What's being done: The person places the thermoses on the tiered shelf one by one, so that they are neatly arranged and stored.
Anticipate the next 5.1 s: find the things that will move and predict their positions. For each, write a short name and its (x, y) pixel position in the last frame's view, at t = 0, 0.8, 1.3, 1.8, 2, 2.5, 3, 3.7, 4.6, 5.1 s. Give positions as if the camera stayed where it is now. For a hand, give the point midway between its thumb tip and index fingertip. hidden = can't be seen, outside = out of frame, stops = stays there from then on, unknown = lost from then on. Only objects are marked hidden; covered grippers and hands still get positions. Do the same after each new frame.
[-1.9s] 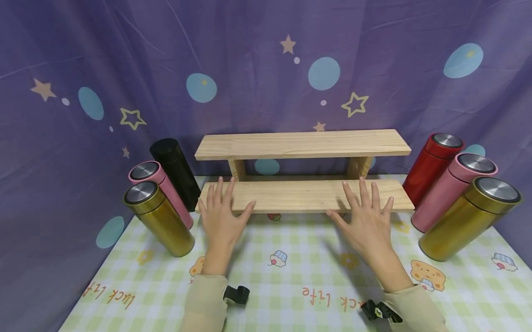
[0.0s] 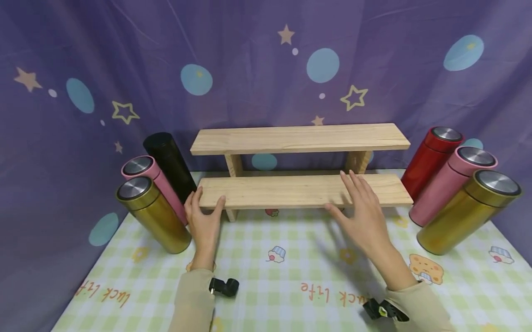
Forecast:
gold thermos: (466, 213) (466, 213) (466, 213) (466, 213) (466, 213) (466, 213) (466, 213) (464, 213) (468, 208) (458, 193)
right hand: (327, 187) (371, 207) (418, 221) (458, 230) (472, 232) (485, 225) (466, 215) (459, 212) (463, 208) (454, 195)

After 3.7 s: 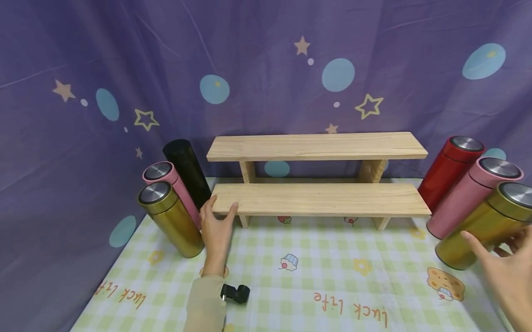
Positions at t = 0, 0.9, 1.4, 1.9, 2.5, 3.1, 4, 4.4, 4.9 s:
gold thermos: (487, 225) (492, 221) (480, 205) (462, 185) (432, 168) (413, 153) (399, 118) (395, 110) (390, 97)
right hand: (481, 224) (486, 220) (476, 206) (455, 187) (423, 169) (404, 152) (391, 116) (388, 104) (384, 90)

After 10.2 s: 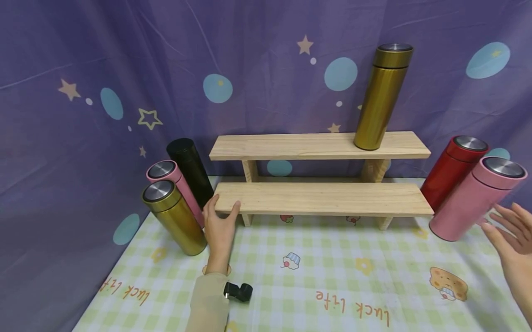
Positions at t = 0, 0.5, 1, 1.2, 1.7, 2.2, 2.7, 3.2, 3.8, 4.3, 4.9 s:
pink thermos: (475, 198) (475, 198) (475, 198) (475, 198) (475, 200) (473, 198) (480, 198) (489, 194) (482, 186) hidden (442, 172)
right hand: (494, 214) (495, 213) (487, 207) (480, 204) (469, 202) (468, 201) (474, 202) (479, 199) (480, 192) (460, 189) (429, 181)

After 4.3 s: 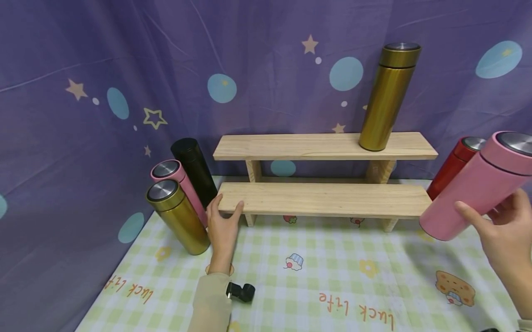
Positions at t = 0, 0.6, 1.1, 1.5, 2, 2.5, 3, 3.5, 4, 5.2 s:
pink thermos: (478, 186) (450, 178) (422, 173) (404, 168) (394, 162) (383, 150) (369, 134) (359, 119) (348, 108) (338, 95)
right hand: (468, 191) (436, 183) (409, 178) (393, 172) (381, 166) (370, 152) (358, 135) (349, 120) (339, 108) (329, 93)

